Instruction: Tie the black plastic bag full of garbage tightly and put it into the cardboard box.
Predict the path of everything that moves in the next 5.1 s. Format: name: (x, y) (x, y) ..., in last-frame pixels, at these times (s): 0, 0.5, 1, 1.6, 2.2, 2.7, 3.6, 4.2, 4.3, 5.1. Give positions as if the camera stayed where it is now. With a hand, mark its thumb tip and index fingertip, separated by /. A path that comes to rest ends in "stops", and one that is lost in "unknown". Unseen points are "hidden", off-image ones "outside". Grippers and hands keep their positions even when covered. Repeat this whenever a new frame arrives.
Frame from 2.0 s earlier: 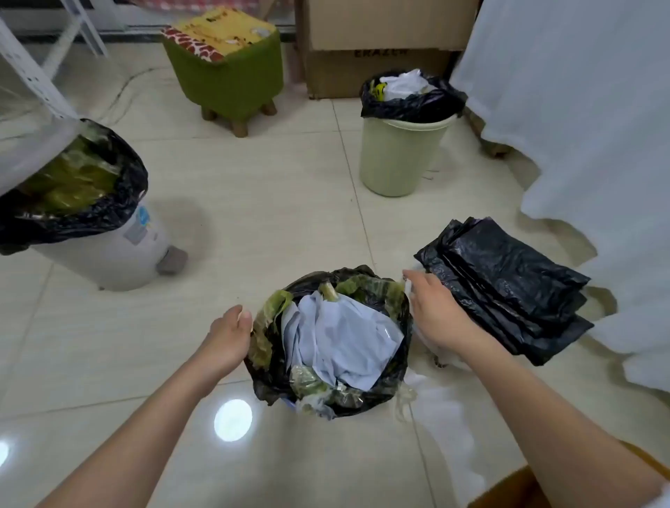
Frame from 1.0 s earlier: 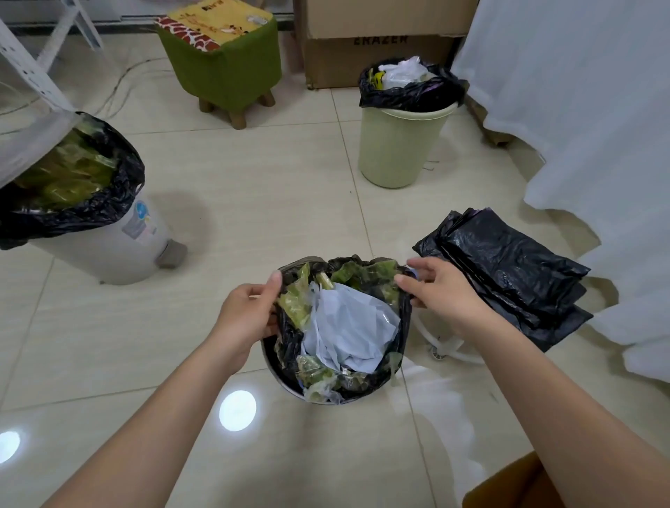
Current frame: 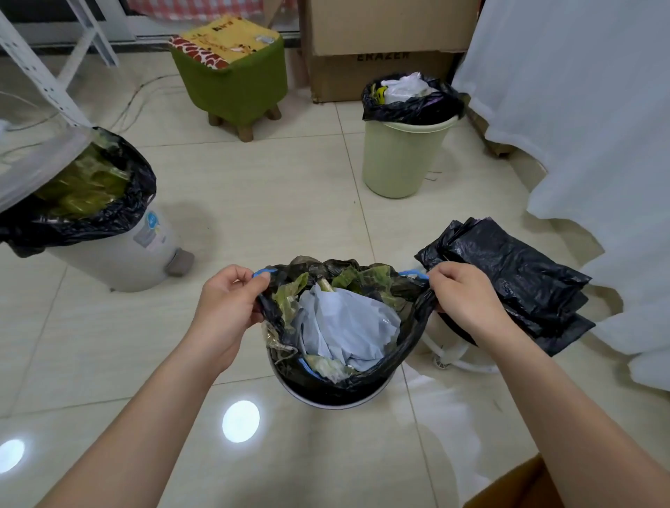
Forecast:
black garbage bag with blue drawstring: (341, 330) (336, 328) (337, 323) (345, 352) (341, 337) (339, 339) (339, 340) (337, 339) (338, 338) (346, 338)
left hand: (265, 274)/(256, 282) (257, 259)/(266, 266) (284, 207)/(292, 209) (373, 256)/(380, 280) (334, 238)/(355, 254) (335, 268)/(334, 259) (336, 262)/(331, 265) (284, 300)/(282, 309) (288, 285)/(288, 300) (306, 256)/(316, 276)
right hand: (437, 275)/(441, 293) (405, 257)/(402, 270) (426, 203)/(418, 208) (368, 238)/(343, 215) (413, 223)/(412, 226) (370, 319)/(364, 312) (343, 266)/(340, 267) (408, 290)/(414, 297) (404, 269)/(407, 279) (389, 253)/(388, 270)

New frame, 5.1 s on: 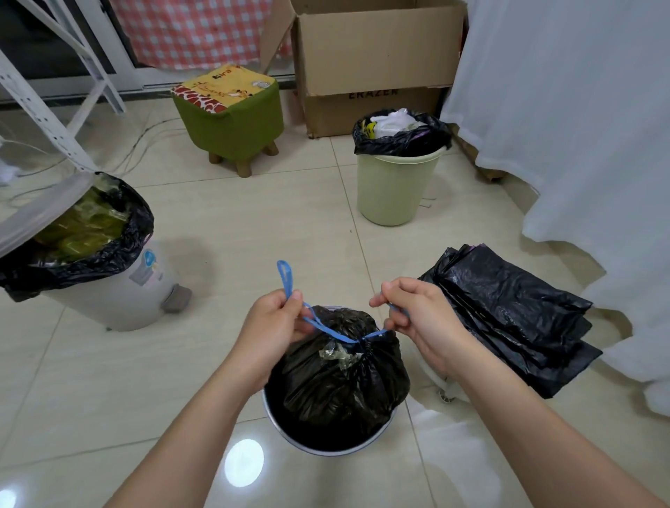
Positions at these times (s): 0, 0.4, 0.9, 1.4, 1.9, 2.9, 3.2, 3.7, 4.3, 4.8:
black garbage bag with blue drawstring: (338, 377) (341, 382) (347, 387) (350, 388) (345, 388) (342, 386) (343, 386) (345, 388) (341, 381) (338, 377)
left hand: (296, 292)/(307, 312) (337, 295)/(340, 275) (351, 311)/(354, 314) (359, 320)/(363, 324) (345, 304)/(341, 313) (330, 324)/(334, 312) (333, 320)/(342, 319) (355, 325)/(349, 322) (320, 341)/(315, 352) (316, 353)/(306, 339)
right hand: (380, 286)/(378, 304) (357, 295)/(345, 309) (394, 272)/(384, 286) (370, 276)/(354, 264) (351, 317)/(346, 310) (355, 320)/(341, 310) (350, 324)/(348, 310) (350, 321)/(348, 308) (376, 311)/(381, 306) (381, 303)/(370, 285)

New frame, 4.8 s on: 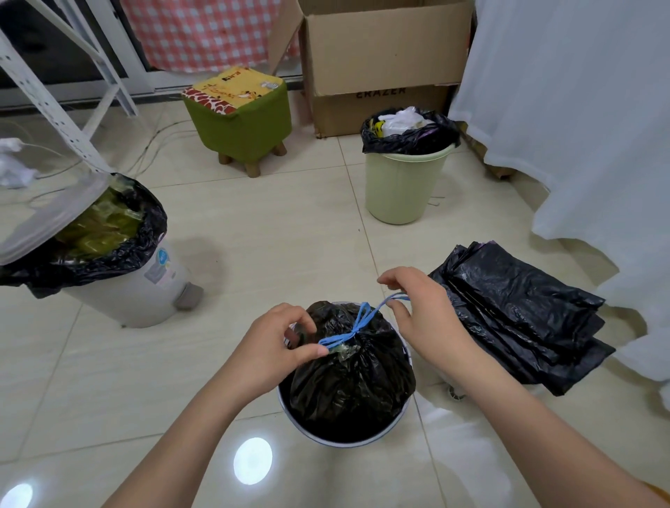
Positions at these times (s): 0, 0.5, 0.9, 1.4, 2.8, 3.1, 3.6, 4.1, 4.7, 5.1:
black garbage bag with blue drawstring: (349, 372) (349, 369) (351, 370) (348, 351) (356, 344) (358, 340) (358, 305) (365, 292) (352, 289) (351, 283)
gray round trash can with handle: (343, 396) (343, 396) (343, 396) (343, 396) (343, 396) (343, 396) (362, 382) (371, 381) (334, 392) (327, 397)
left hand: (327, 348)/(317, 334) (331, 389)/(324, 299) (325, 371)/(328, 346) (306, 345)/(317, 334) (325, 376)/(317, 373) (317, 357)/(319, 370) (311, 317)/(314, 325) (309, 305)/(313, 314) (296, 292)/(292, 307) (292, 287)/(292, 299)
right hand: (391, 299)/(380, 281) (372, 383)/(386, 313) (389, 356)/(409, 365) (383, 318)/(371, 318) (403, 343)/(405, 343) (402, 337)/(400, 336) (407, 298)/(415, 305) (414, 280)/(427, 292) (408, 276)/(417, 289) (412, 267)/(418, 282)

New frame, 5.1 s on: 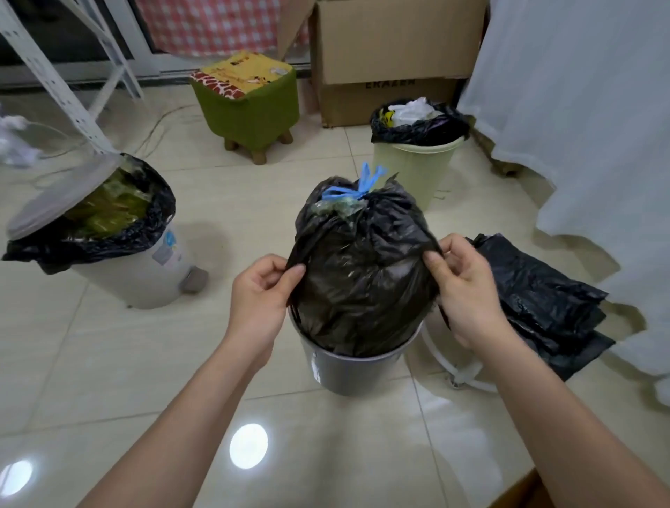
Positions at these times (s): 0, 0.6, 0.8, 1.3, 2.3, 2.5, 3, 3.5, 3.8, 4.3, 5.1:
black garbage bag with blue drawstring: (362, 267) (366, 267) (372, 272) (374, 274) (356, 248) (349, 250) (345, 267) (350, 283) (367, 283) (382, 294) (391, 298)
gray round trash can with handle: (354, 360) (365, 352) (379, 349) (370, 356) (357, 355) (348, 359) (328, 362) (333, 366) (340, 364) (355, 365) (370, 358)
left hand: (304, 269)/(305, 280) (315, 276)/(313, 269) (323, 299)/(303, 263) (322, 284)/(323, 288) (292, 262)/(289, 269) (283, 259)/(280, 263) (294, 281)/(286, 287) (333, 301)/(333, 304) (314, 311)/(314, 297) (326, 292)/(322, 294) (342, 291)/(331, 265)
right hand: (422, 254)/(428, 268) (424, 249)/(427, 259) (426, 248)/(429, 258) (430, 266)/(429, 269) (404, 277)/(400, 264) (400, 277)/(396, 264) (382, 273)/(414, 207) (364, 274)/(373, 256) (398, 260)/(400, 262) (416, 265)/(418, 267) (430, 264)/(431, 262)

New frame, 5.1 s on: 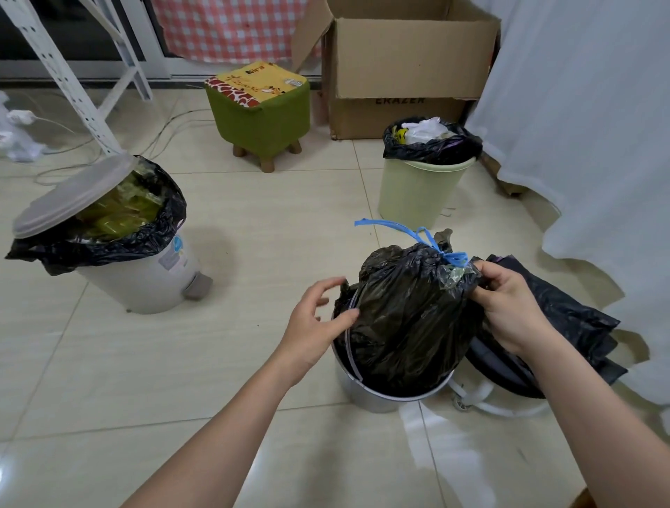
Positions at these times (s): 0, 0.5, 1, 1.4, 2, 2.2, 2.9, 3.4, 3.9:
black garbage bag with blue drawstring: (408, 317) (399, 325) (408, 335) (432, 339) (437, 332) (438, 325) (408, 326) (409, 294) (445, 229)
left hand: (360, 308)/(349, 281) (376, 301)/(373, 300) (344, 292)/(346, 287) (375, 324)/(371, 326) (362, 287)/(355, 270) (419, 326)/(412, 282) (366, 286)/(363, 293) (351, 263)/(350, 265) (365, 215)/(369, 211)
right hand: (451, 285)/(450, 282) (428, 307)/(424, 251) (438, 309)/(439, 302) (466, 313)/(465, 305) (487, 305)/(485, 282) (473, 296)/(476, 260) (463, 328)/(459, 283) (463, 265)/(471, 266) (514, 179)/(523, 177)

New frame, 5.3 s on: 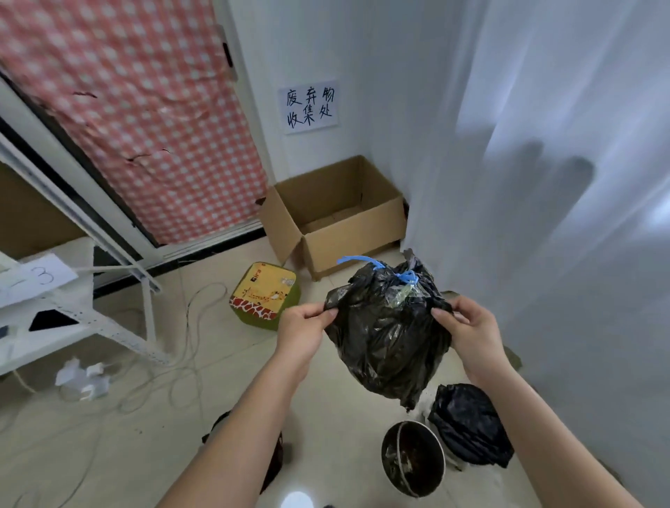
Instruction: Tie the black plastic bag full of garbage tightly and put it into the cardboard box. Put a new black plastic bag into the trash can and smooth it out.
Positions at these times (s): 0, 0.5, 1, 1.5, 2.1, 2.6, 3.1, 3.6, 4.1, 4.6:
black garbage bag with blue drawstring: (387, 330) (353, 256) (330, 181) (324, 160) (321, 205) (305, 221) (304, 223) (304, 223) (304, 223) hidden
left hand: (335, 309)/(340, 302) (302, 209)/(302, 203) (288, 138)/(288, 133) (290, 116)/(287, 110) (298, 178)/(299, 177) (287, 195)/(285, 193) (308, 191)/(305, 176) (336, 171)/(337, 150) (464, 209)/(482, 183) (547, 324)/(570, 302)
right hand: (431, 311)/(441, 322) (374, 209)/(377, 210) (344, 135)/(346, 137) (333, 115)/(331, 109) (330, 173)/(330, 174) (317, 200)/(316, 197) (323, 194)/(326, 177) (349, 181)/(364, 160) (474, 237)/(507, 227) (591, 378)/(634, 383)

